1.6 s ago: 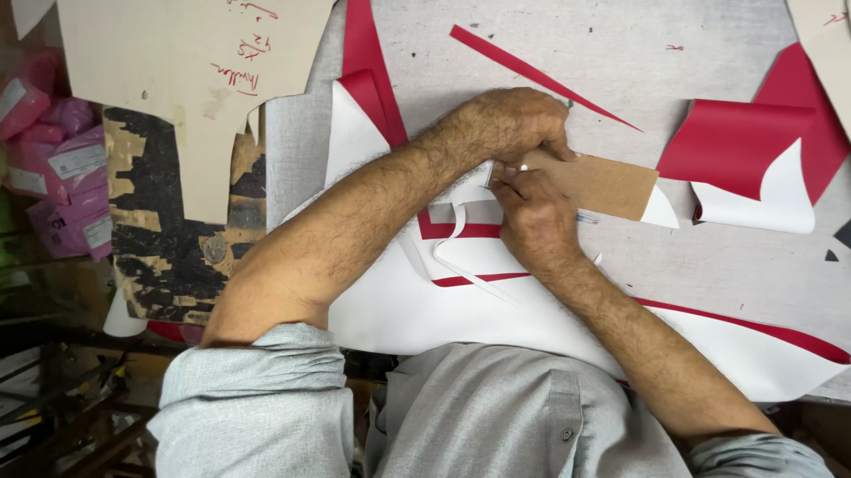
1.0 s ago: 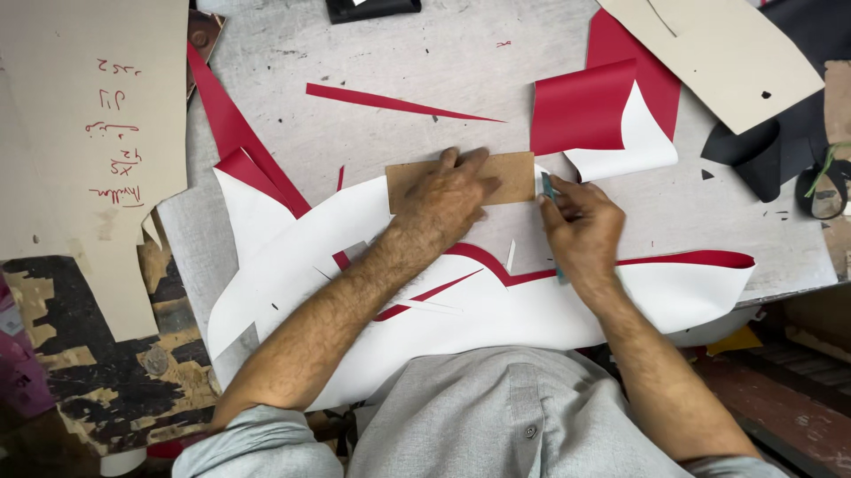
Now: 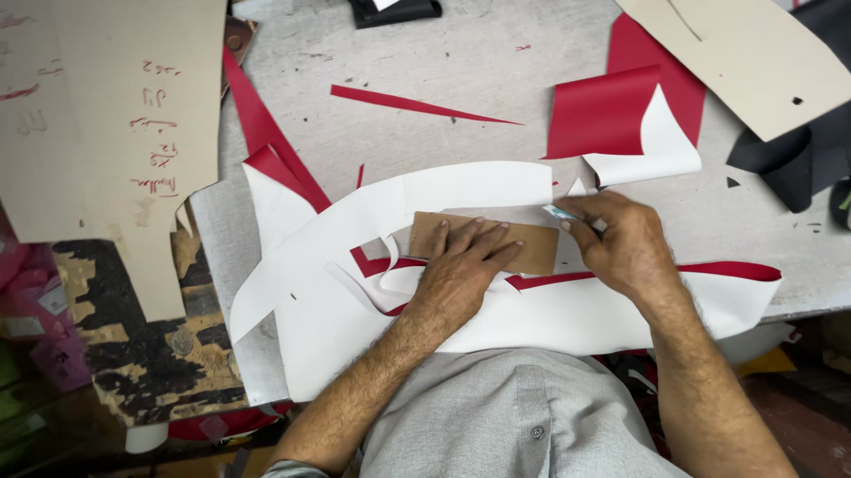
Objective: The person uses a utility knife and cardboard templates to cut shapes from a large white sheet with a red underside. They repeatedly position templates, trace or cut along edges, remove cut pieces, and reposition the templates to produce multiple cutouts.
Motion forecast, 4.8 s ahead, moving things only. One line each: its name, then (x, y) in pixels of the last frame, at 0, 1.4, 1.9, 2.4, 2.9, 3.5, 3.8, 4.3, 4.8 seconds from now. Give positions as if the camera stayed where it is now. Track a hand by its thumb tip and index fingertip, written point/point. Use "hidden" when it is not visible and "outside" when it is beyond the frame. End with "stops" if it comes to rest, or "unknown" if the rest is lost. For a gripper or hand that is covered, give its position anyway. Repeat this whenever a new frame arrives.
brown cardboard template: (484, 243) (474, 295) (493, 224) (487, 210) (485, 205) (462, 203) (472, 203) (488, 196) (478, 218)
teal utility knife: (564, 216) (616, 190) (566, 252) (552, 234) (555, 229) (392, 148) (376, 145) (462, 167) (511, 207)
white rectangular cutout: hidden (487, 205) (485, 184) (485, 184) (485, 184) hidden hidden hidden hidden
left hand: (481, 266)/(518, 242) (434, 298)/(438, 290) (455, 263)/(423, 219) (434, 244)/(427, 225) (497, 261)/(480, 224) (469, 259)/(440, 218) (466, 252)/(437, 211) (484, 259)/(454, 227) (480, 253)/(479, 240)
right hand: (565, 228)/(562, 209) (579, 205)/(591, 192) (540, 248)/(554, 213) (530, 233)/(547, 205) (535, 229)/(541, 205) (377, 222)/(361, 222) (402, 230)/(380, 218) (403, 187)/(394, 183) (602, 198)/(596, 189)

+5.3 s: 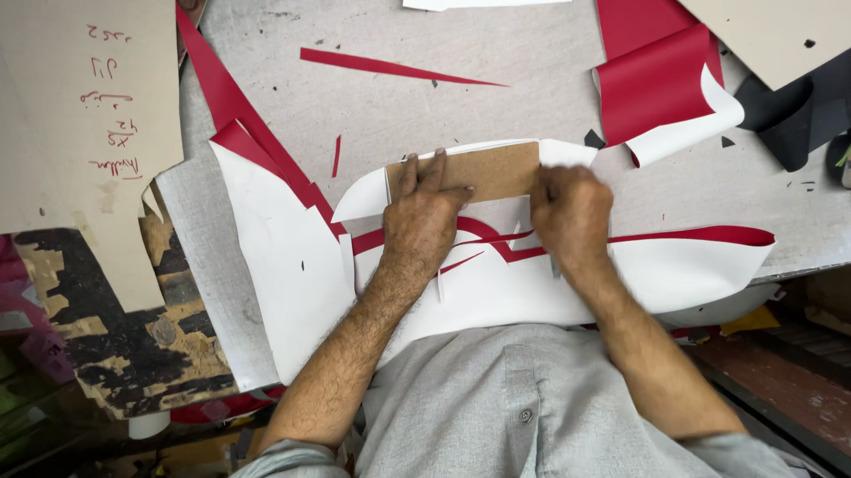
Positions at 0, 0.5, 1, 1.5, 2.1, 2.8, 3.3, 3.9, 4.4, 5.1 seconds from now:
brown cardboard template: (465, 175) (475, 166) (479, 162) (466, 157) (476, 214) (494, 153) outside stops
teal utility knife: (549, 199) (578, 191) (509, 204) (537, 180) (485, 160) outside (580, 192) (689, 299) (680, 101) (699, 118)
white rectangular cutout: hidden hidden hidden hidden (455, 172) outside outside stops
long white strip with red underside: (661, 86) (661, 86) (661, 86) (661, 86) (661, 86) (661, 86) (661, 86) (661, 86) (639, 78) (681, 192)
curved white triangular scrap: (360, 198) (360, 198) (360, 198) (360, 198) (360, 198) (360, 198) (360, 198) (373, 191) (374, 211) (374, 211)
large white sheet with red underside: (485, 295) (485, 295) (485, 295) (485, 295) (485, 295) (485, 295) (485, 295) (478, 282) (494, 284) (483, 278)
left hand: (457, 201)/(468, 195) (461, 205)/(466, 179) (436, 190)/(460, 173) (429, 175)/(454, 166) (439, 230)/(414, 159) (437, 158)/(429, 154) (374, 106)/(369, 78) (386, 219)/(386, 206) (533, 272)/(531, 206) (455, 251)/(455, 238)
right hand: (538, 179)/(542, 181) (574, 199)/(569, 186) (428, 215)/(424, 217) (475, 187)/(451, 183) (475, 178)/(478, 154) outside (555, 200)/(553, 186) (693, 327)/(675, 304) (671, 119)/(661, 93) outside

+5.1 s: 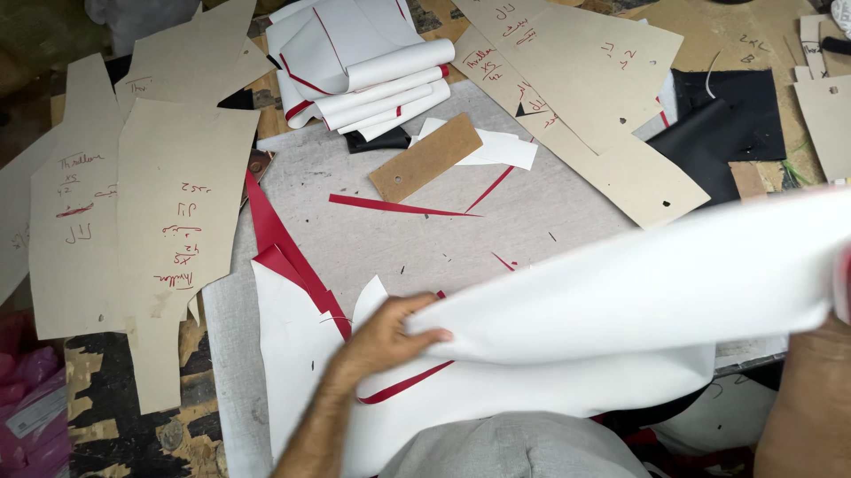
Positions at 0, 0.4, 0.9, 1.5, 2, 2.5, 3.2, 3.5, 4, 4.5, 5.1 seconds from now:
brown cardboard template: (425, 158) (425, 158) (425, 158) (440, 151) (525, 264) (538, 259) (547, 255) (550, 258) (550, 255) (548, 248) (547, 240)
teal utility knife: (631, 229) (641, 235) (630, 234) (556, 240) (623, 275) (616, 282) (620, 278) (621, 279) (622, 276) (667, 233) (551, 219)
long white strip with red underside: (632, 285) (476, 257) (455, 255) (458, 257) (445, 255) stops
left hand: (444, 337)/(444, 328) (359, 271)/(345, 255) (316, 275)/(293, 258) (426, 193)/(410, 151) (499, 294)/(491, 248) (499, 292)/(496, 275) (498, 293)/(505, 277) (500, 296)/(506, 278) (508, 292)/(517, 268) (570, 339)/(539, 270) (560, 349)/(523, 270)
right hand: (814, 213)/(790, 237) (598, 236)/(629, 226) (609, 236)/(618, 226) (549, 245)/(549, 228) (596, 276)/(602, 250) (615, 273)/(607, 258) (622, 267)/(614, 253) (623, 267)/(616, 255) (621, 266)/(616, 254) (641, 245)/(655, 227) (491, 236)/(485, 229)

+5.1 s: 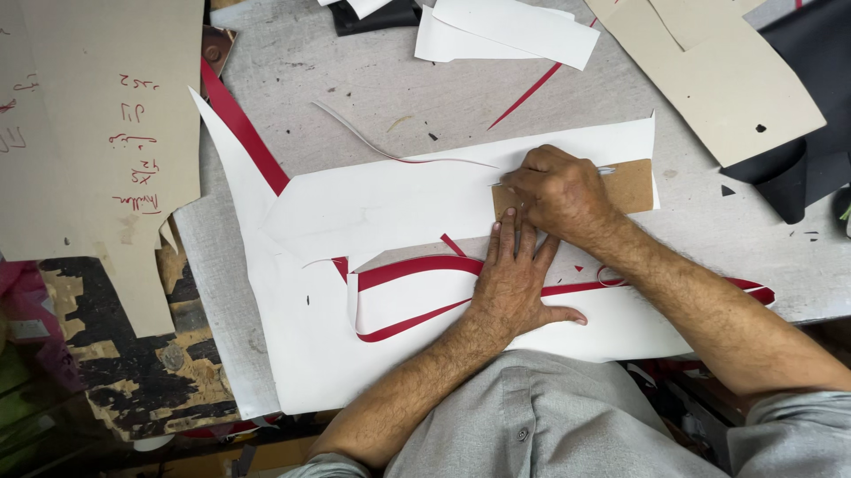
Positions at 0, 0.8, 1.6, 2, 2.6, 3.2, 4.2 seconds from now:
brown cardboard template: (585, 190) (593, 200) (564, 204) (560, 196) (567, 206) (581, 261) (575, 154)
teal utility knife: (598, 171) (664, 183) (559, 262) (484, 225) (545, 288) (705, 187) (661, 189)
long white strip with red underside: (452, 190) (452, 190) (452, 190) (452, 190) (452, 190) (447, 198) (410, 209)
white rectangular cutout: hidden hidden hidden hidden hidden (624, 208) (551, 32)
left hand: (582, 326)/(550, 228) (536, 213)/(576, 206) (542, 200)/(570, 192) (512, 195)/(579, 185) (530, 223)/(543, 216) (523, 277)/(496, 197) (526, 205)/(513, 150)
right hand: (516, 187)/(510, 179) (661, 190)/(667, 175) (555, 273)/(556, 254) (476, 217)/(482, 198) (548, 298)/(533, 286) (673, 211)/(680, 186) (645, 173)/(653, 150)

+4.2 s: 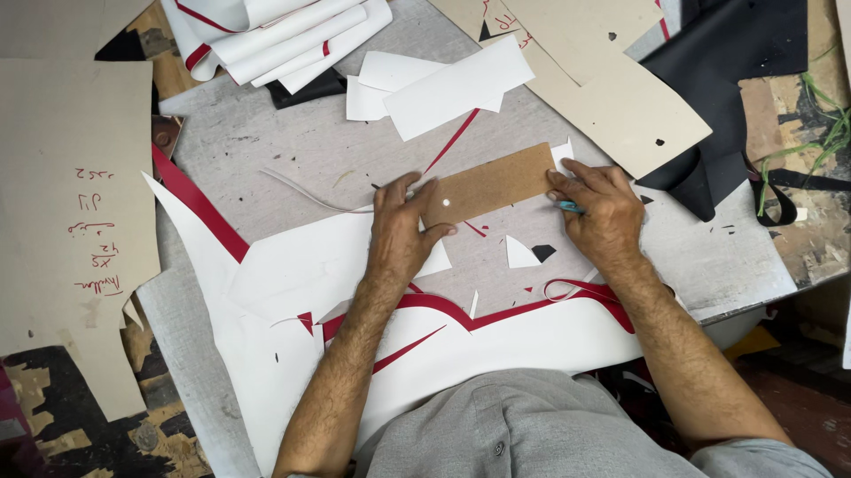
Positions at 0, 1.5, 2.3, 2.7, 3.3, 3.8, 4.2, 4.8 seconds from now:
brown cardboard template: (488, 186) (481, 173) (499, 172) (462, 102) (369, 87) (369, 87) (382, 78) (521, 237)
teal utility knife: (569, 206) (409, 204) (526, 272) (481, 259) (429, 202) (546, 176) (582, 227) (652, 216)
long white strip with red underside: (339, 252) (339, 252) (339, 252) (339, 252) (337, 263) (452, 239) (505, 209) (530, 194)
white rectangular cutout: hidden hidden (539, 176) (481, 70) (360, 97) stops
thin tapered red and white strip: (319, 200) (319, 200) (319, 200) (319, 200) (319, 200) (339, 215) (308, 206) (308, 206)
left hand: (455, 237)/(435, 189) (437, 183)/(463, 165) (460, 214)/(461, 175) (426, 140)/(441, 90) (303, 239)/(278, 187) (303, 209)/(301, 207) (390, 134)/(346, 85) (487, 276)/(465, 208)
right hand: (554, 194)/(554, 173) (401, 205)/(405, 189) (512, 269)/(525, 262) (465, 265)/(468, 249) (416, 222)/(410, 194) (533, 200)/(539, 176) (567, 220)/(578, 215) (596, 221)/(631, 189)

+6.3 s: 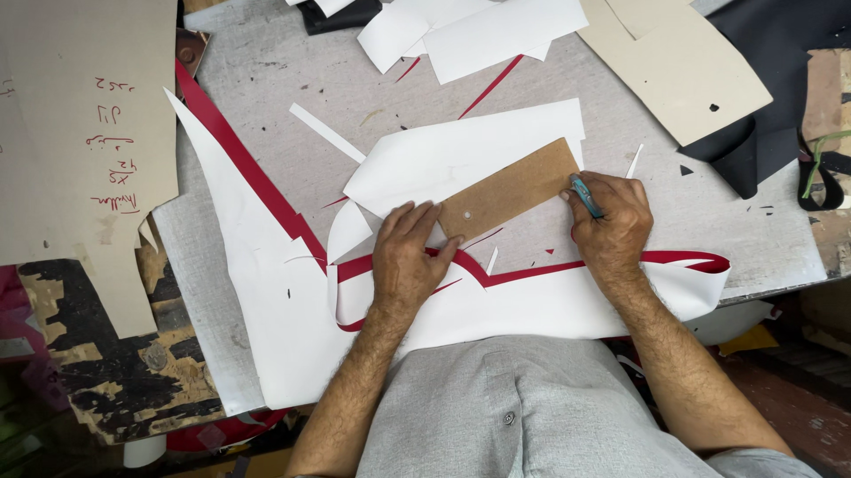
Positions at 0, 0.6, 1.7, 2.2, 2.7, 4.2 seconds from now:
brown cardboard template: (508, 191) (508, 177) (506, 167) (504, 172) (497, 168) (474, 172)
teal utility knife: (586, 198) (586, 200) (581, 191) (578, 195) (546, 146) (404, 199)
left hand: (460, 241)/(435, 207) (446, 217)/(444, 202) (532, 261)/(503, 195) (531, 265)/(502, 199) (528, 263)/(499, 196) (433, 175)/(498, 159)
right hand: (567, 190)/(577, 184) (574, 190)/(579, 183) (577, 185)/(578, 179) (566, 189)/(575, 187) (545, 156)/(540, 151) (397, 199)/(402, 187)

